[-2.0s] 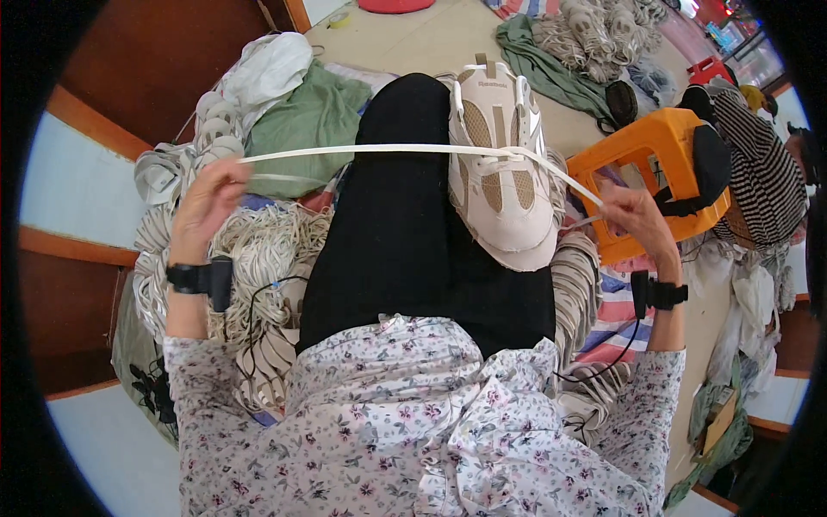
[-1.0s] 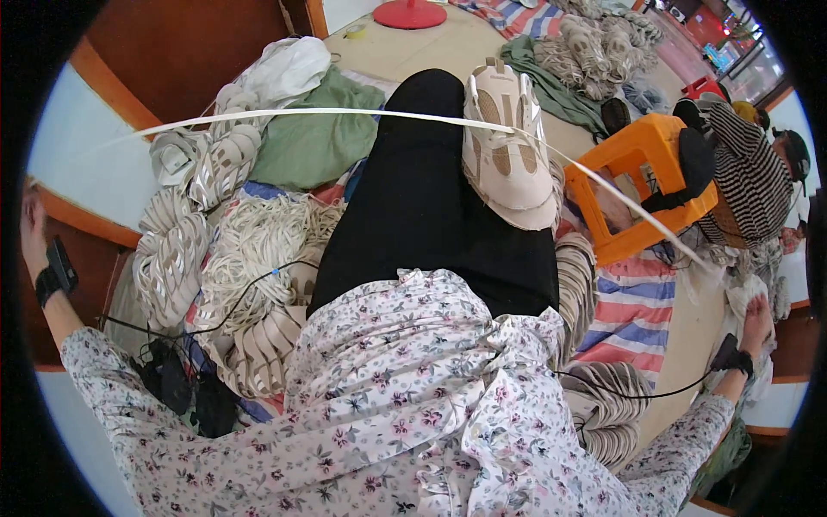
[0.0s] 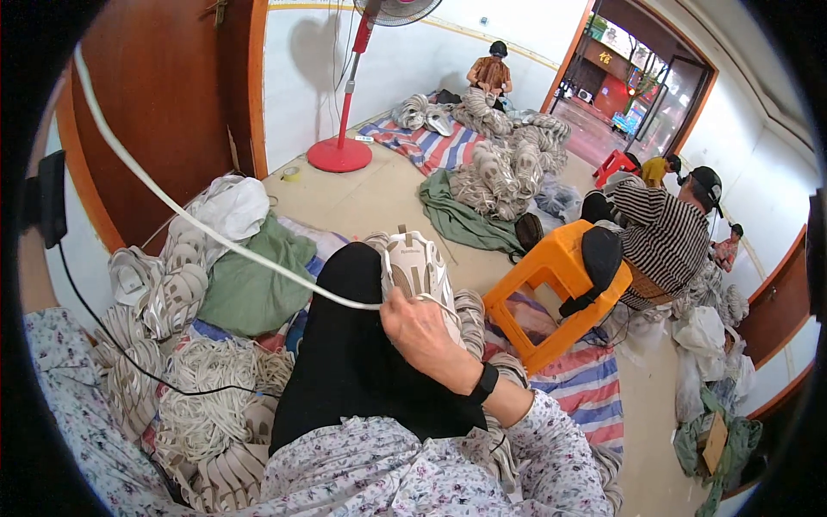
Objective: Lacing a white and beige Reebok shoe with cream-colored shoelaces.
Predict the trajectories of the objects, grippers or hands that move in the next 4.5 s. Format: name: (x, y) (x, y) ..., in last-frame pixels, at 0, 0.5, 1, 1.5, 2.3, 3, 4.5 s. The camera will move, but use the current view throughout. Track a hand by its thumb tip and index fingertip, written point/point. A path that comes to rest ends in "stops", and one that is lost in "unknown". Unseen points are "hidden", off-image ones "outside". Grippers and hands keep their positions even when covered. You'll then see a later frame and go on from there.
white and beige Reebok shoe: (417, 278) (416, 283) (416, 305) (418, 294) (417, 300) (427, 302) (421, 307)
cream flat shoelace: (349, 302) (366, 259) (370, 302) (405, 294) (400, 303) (420, 290) (417, 299)
right hand: (402, 319)/(397, 311) (417, 305)/(411, 287) (455, 319)/(442, 316) (433, 324)/(419, 310) (437, 315)/(434, 303) (618, 408)/(617, 411) (592, 333)/(593, 323)

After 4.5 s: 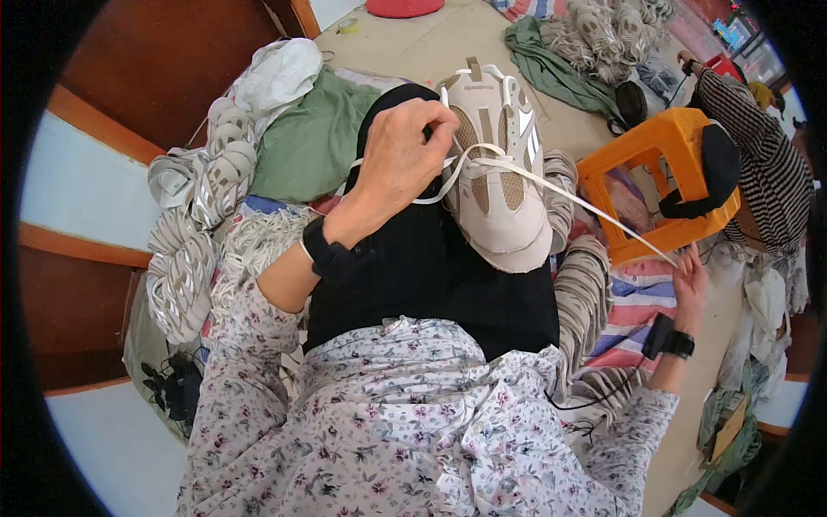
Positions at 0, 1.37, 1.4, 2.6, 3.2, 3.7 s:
cream flat shoelace: (491, 160) (496, 170) (495, 170) (463, 199) (472, 168) (481, 162)
left hand: (446, 122)/(449, 119) (497, 144)/(507, 136) (497, 144)/(507, 136) (515, 148)/(516, 147) (489, 138)/(489, 134) (369, 95)/(370, 97)
right hand: (686, 252)/(689, 238) (538, 158)/(533, 162) (537, 157)/(532, 160) (537, 162)/(541, 169) (529, 169)/(533, 156) (538, 144)/(537, 135)

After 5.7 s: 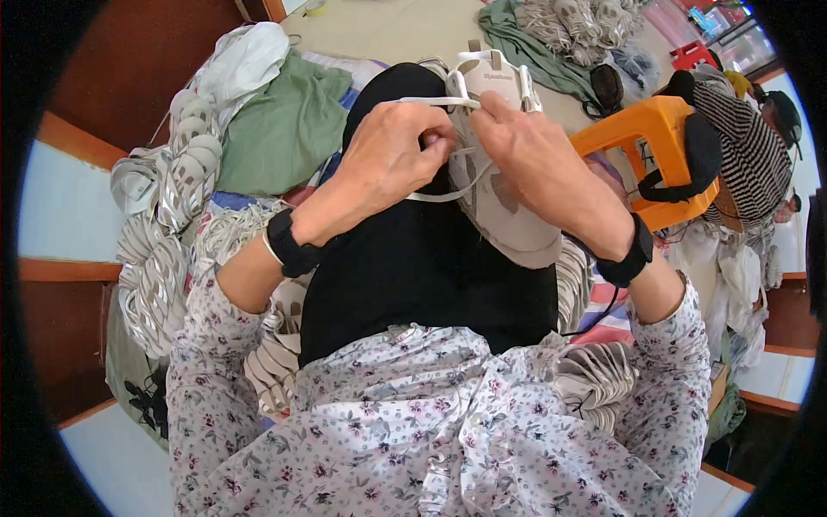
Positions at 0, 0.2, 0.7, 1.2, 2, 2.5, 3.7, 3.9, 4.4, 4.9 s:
cream flat shoelace: (463, 189) (506, 144) (507, 140) (493, 142) (509, 143) (497, 138) (501, 132) (498, 133) stops
left hand: (445, 147)/(444, 141) (466, 151)/(465, 138) (481, 147)/(483, 134) (460, 142)/(460, 138) (460, 117)/(478, 95) (472, 107)/(464, 97) (464, 122)/(457, 118) (437, 114)/(431, 115) (156, 162)/(154, 163) (116, 199)/(115, 205)
right hand: (499, 147)/(490, 129) (646, 87)/(643, 79) (532, 145)/(526, 126) (559, 121)/(557, 113) (686, 87)/(684, 79) (531, 163)/(542, 156) (552, 127)/(556, 121) (550, 135)/(550, 128) (540, 132)/(537, 127) (537, 128)/(529, 118)

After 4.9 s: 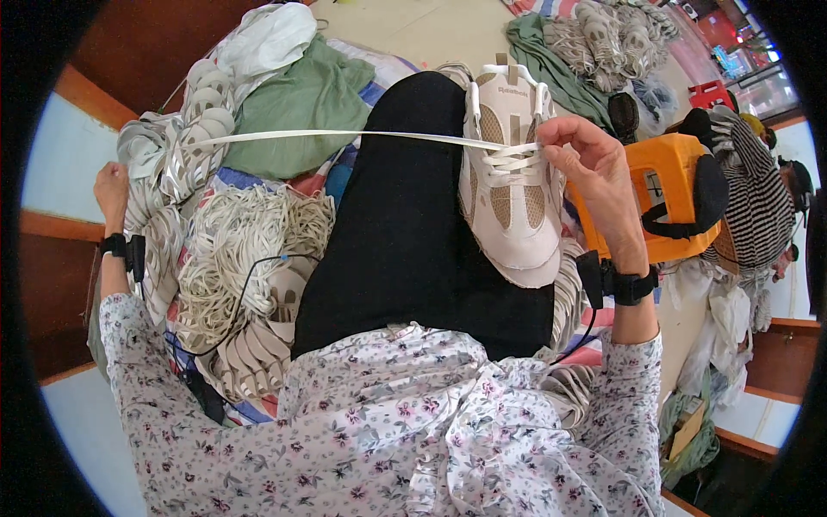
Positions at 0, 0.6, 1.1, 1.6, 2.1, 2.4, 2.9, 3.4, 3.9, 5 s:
white and beige Reebok shoe: (512, 176) (513, 175) (508, 176) (514, 176) (510, 178) (510, 177) (511, 180) (509, 179) (504, 178) (505, 139)
cream flat shoelace: (504, 150) (513, 155) (511, 157) (517, 155) (511, 155) (505, 153) (509, 154) (507, 152) (498, 153) (497, 118)
left hand: (121, 161)/(119, 166) (477, 172)/(491, 162) (482, 176)/(482, 163) (496, 170)/(489, 168) (490, 165)/(478, 160) (469, 138)/(464, 121) (464, 142)/(449, 148) (435, 151)/(425, 165) (149, 155)/(156, 146) (256, 35)/(272, 28)
right hand: (547, 149)/(541, 138) (545, 140)/(549, 138) (535, 140)/(539, 138) (541, 141)/(543, 139) (536, 141)/(539, 139) (539, 140)/(541, 140) (547, 128)/(545, 129) (560, 112)/(557, 110) (586, 183)/(582, 191) (766, 327)/(769, 314)

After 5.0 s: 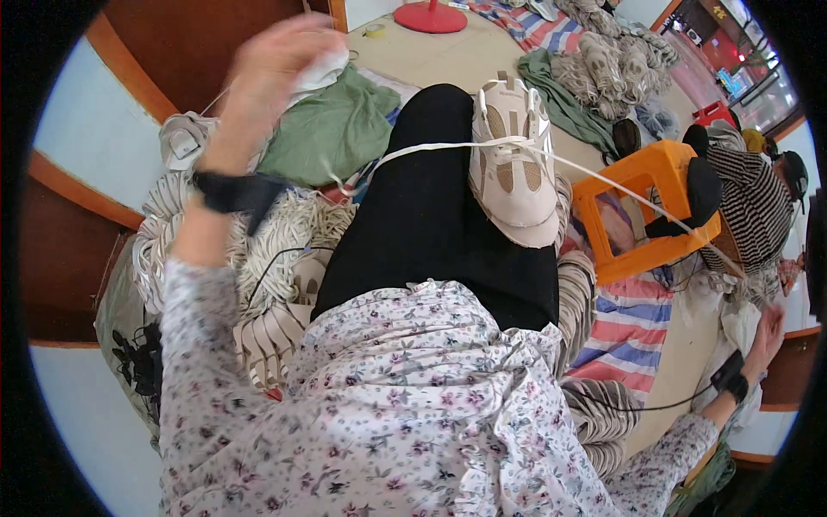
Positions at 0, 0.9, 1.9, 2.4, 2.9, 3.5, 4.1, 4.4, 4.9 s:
white and beige Reebok shoe: (514, 163) (509, 165) (514, 170) (523, 170) (529, 173) (531, 175) (529, 165) (528, 168) (523, 170)
cream flat shoelace: (507, 143) (504, 150) (511, 156) (519, 158) (526, 160) (520, 165) (521, 158) (525, 154) (512, 159)
left hand: (308, 42)/(319, 39) (473, 136)/(467, 145) (477, 138)/(484, 130) (490, 133)/(500, 126) (492, 139)/(505, 135) (494, 137)/(503, 116) (505, 106)/(513, 101) (566, 140)/(563, 152) (403, 53)/(414, 60)
right hand: (777, 317)/(779, 303) (582, 176)/(576, 173) (540, 138)/(537, 121) (547, 130)/(548, 130) (545, 130)/(550, 132) (522, 143)/(515, 139) (557, 136)/(553, 127) (589, 95)/(589, 94) (570, 166)/(573, 147)

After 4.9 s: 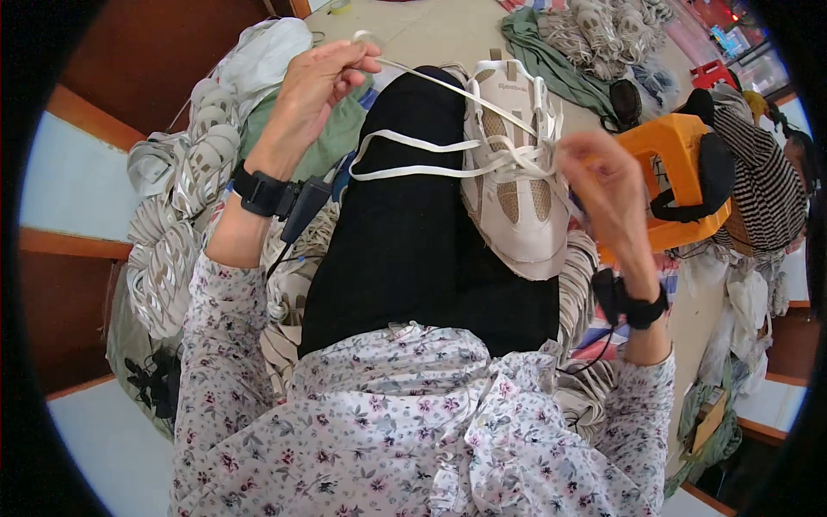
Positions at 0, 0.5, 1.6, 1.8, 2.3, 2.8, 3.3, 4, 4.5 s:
cream flat shoelace: (501, 158) (497, 151) (506, 136) (512, 133) (498, 130) (492, 134) (504, 137) (519, 140) (507, 138)
left hand: (365, 44)/(381, 48) (355, 54)/(372, 56) (158, 100)/(167, 89) (142, 103)/(149, 92) (253, 67)/(255, 53) (471, 136)/(457, 177) (466, 142)/(461, 151) (460, 118)/(475, 103) (465, 125)/(451, 132)
right hand: (570, 162)/(573, 141) (543, 174)/(554, 171) (545, 130)/(543, 127) (547, 131)/(546, 127) (526, 136)/(532, 130) (533, 134)/(541, 129) (547, 131)/(553, 130) (741, 160)/(745, 165) (539, 138)/(537, 122)

